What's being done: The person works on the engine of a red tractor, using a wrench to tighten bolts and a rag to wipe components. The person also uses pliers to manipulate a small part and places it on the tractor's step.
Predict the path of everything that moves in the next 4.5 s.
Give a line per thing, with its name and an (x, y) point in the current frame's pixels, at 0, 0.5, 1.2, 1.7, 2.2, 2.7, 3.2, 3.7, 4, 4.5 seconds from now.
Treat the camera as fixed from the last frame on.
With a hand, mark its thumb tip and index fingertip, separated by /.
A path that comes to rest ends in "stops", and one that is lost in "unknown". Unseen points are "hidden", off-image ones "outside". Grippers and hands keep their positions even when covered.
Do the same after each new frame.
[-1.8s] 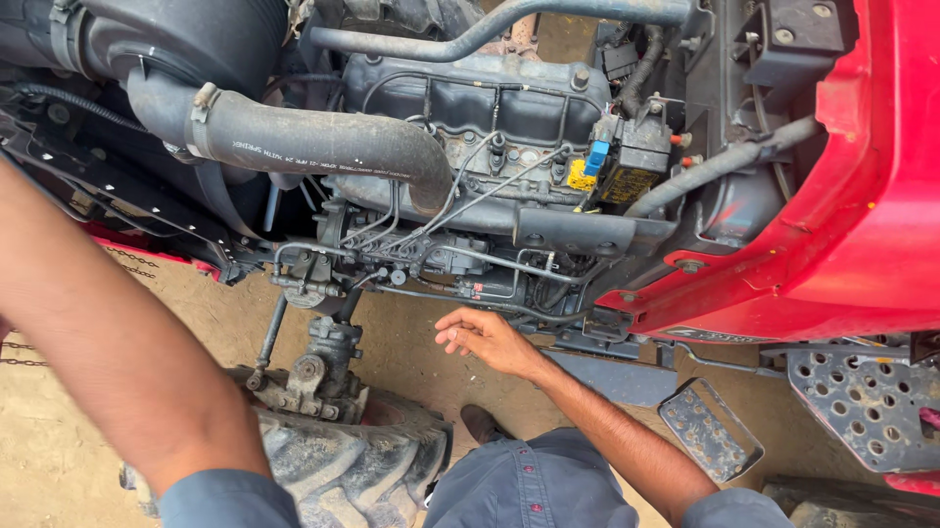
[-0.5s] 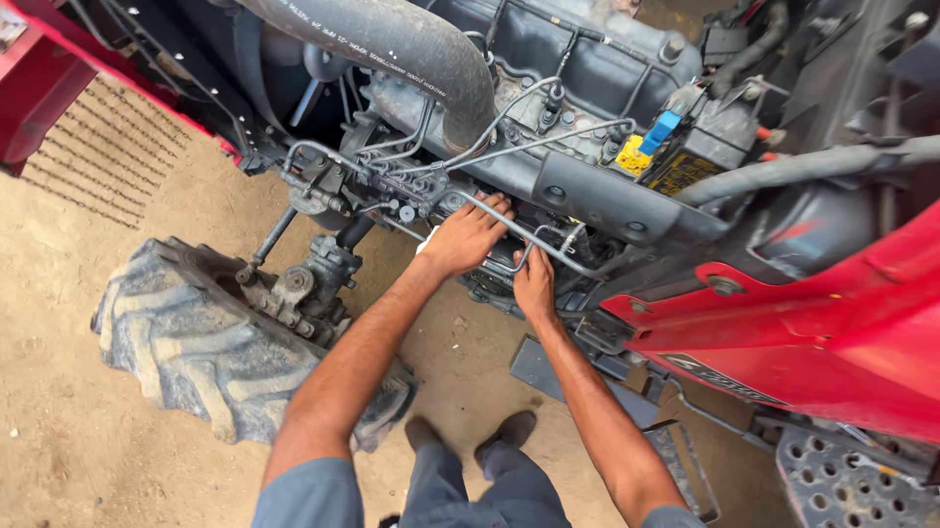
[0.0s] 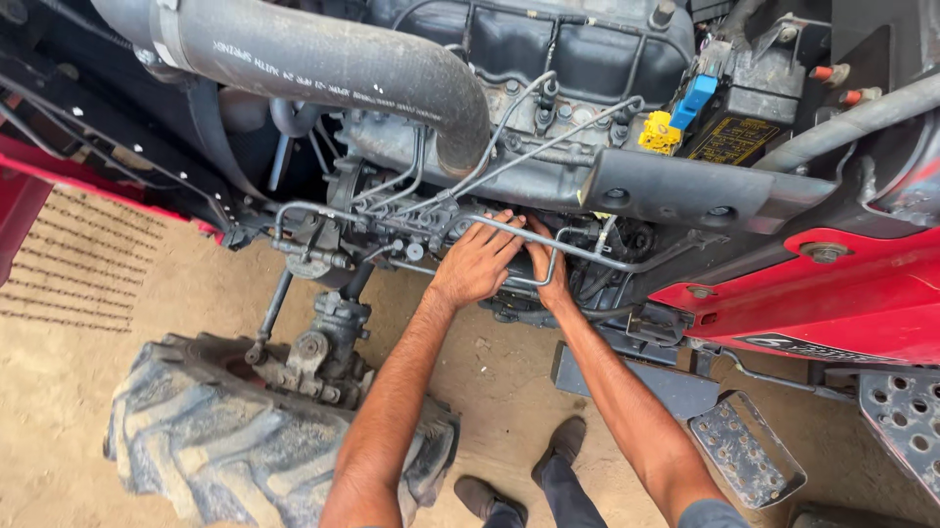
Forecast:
white rag: (447, 311) (453, 343) (532, 308) (524, 302) (520, 318) stops
left hand: (502, 272)/(521, 230) (430, 317)/(434, 309) (520, 300)/(512, 288) (500, 295)/(507, 275) (539, 284)/(534, 272) (536, 281)/(533, 269) (537, 283)/(533, 268) (535, 280)/(535, 258) (536, 280)/(531, 270) (537, 282)/(532, 270)
right hand: (530, 238)/(528, 217) (529, 255)/(530, 235) (533, 244)/(530, 225) (522, 220)/(517, 211) (507, 214)/(508, 202) stops

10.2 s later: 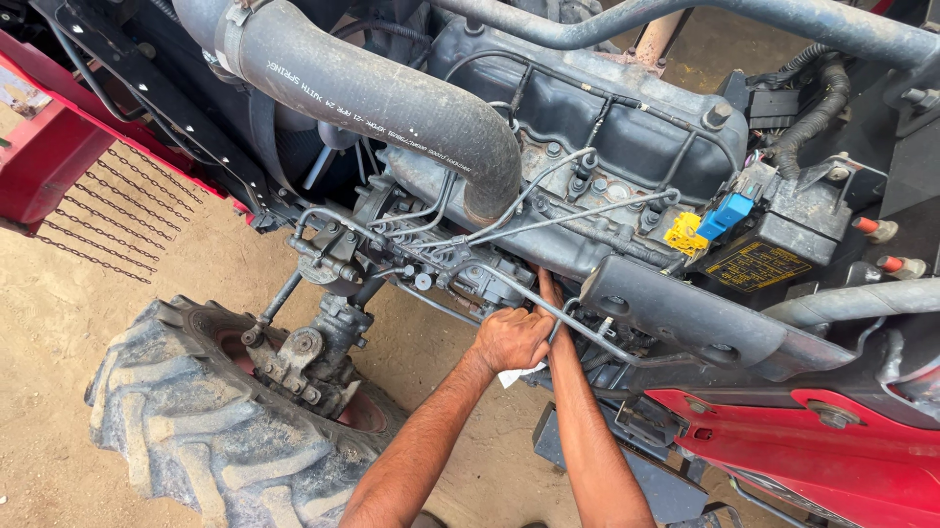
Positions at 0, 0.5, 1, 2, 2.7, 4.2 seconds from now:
right hand: (547, 265)/(526, 256) (546, 262)/(527, 253) (544, 263)/(526, 254) (543, 268)/(540, 259) (534, 255)/(531, 248) (581, 303)/(561, 282)

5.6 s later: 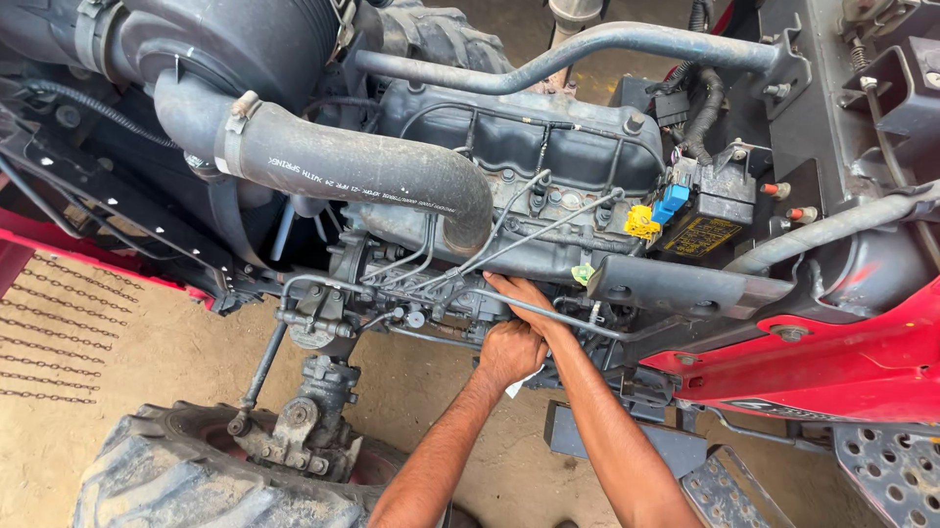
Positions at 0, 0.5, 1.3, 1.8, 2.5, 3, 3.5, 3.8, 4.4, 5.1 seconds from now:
white rag: (519, 384) (517, 384) (517, 384) (517, 383) (514, 390) (515, 400) (524, 394) (527, 393) (511, 361) (511, 361)
left hand: (546, 341)/(533, 340) (548, 339)/(533, 339) (548, 339)/(533, 341) (547, 338)/(533, 339) (536, 351)/(530, 342) (541, 360)/(534, 352) (542, 354)/(536, 344) (545, 355)/(537, 347) (644, 490)/(651, 468) outside
right hand: (488, 276)/(487, 272) (490, 275)/(486, 272) (491, 278)/(489, 271) (491, 275)/(492, 268) (523, 333)/(522, 309) (550, 326)/(540, 307) (541, 313)/(529, 304) (544, 342)/(532, 328) (606, 485)/(602, 471) (926, 410)/outside

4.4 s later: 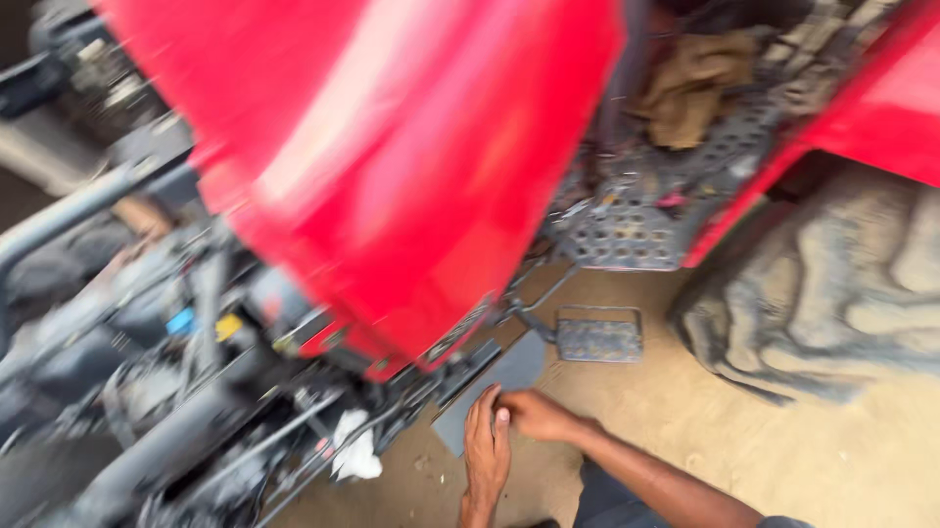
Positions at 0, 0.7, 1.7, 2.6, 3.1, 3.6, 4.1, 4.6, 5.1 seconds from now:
pliers with blue and red handles: hidden hidden hidden (383, 422) (375, 405) (337, 432) (319, 420) (304, 410) (288, 399)
left hand: (502, 410)/(495, 388) (694, 205)/(695, 197) (626, 339)/(606, 293) (398, 483)/(387, 468) (392, 413)/(400, 392) (357, 438)/(373, 414) (327, 430)/(342, 411) (299, 404)/(315, 374) (298, 405)/(318, 373)
right hand: (507, 416)/(497, 411) (597, 123)/(605, 113) (579, 349)/(566, 337) (405, 437)/(385, 443) (412, 414)/(371, 394) (391, 443)/(347, 407) (350, 392)/(326, 374) (330, 392)/(325, 381) (319, 405)/(305, 386)

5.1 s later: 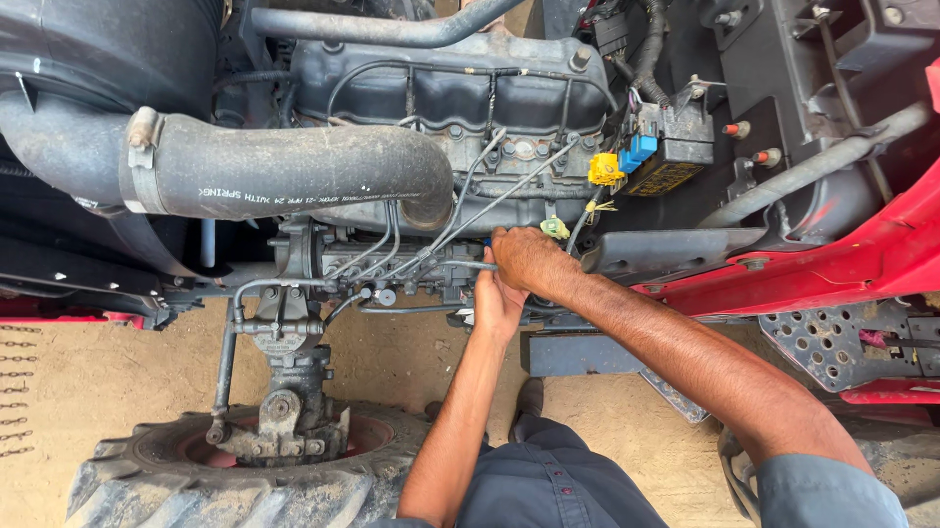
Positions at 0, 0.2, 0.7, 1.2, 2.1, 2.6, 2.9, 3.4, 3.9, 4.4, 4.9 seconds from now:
pliers with blue and red handles: (491, 241) (489, 241) (493, 243) (490, 244) (490, 244) (490, 242) (488, 242) (486, 244) (489, 256) (579, 307) (661, 482)
left hand: (484, 250)/(514, 240) (484, 251)/(513, 242) (488, 252)/(511, 243) (485, 252)/(505, 247) (484, 250)/(508, 242) (486, 247)/(500, 247) (482, 248)/(503, 245) (488, 255)/(511, 245) (485, 254)/(526, 242) (481, 299)/(497, 277) (592, 437)/(602, 432)
right hand: (512, 269)/(511, 244) (519, 278)/(514, 246) (516, 268)/(516, 242) (516, 277)/(513, 244) (520, 286)/(516, 248) (509, 277)/(517, 243) (513, 267)/(511, 241) (495, 259)/(510, 248) (512, 262)/(515, 247) (614, 333)/(606, 303) outside/(684, 506)

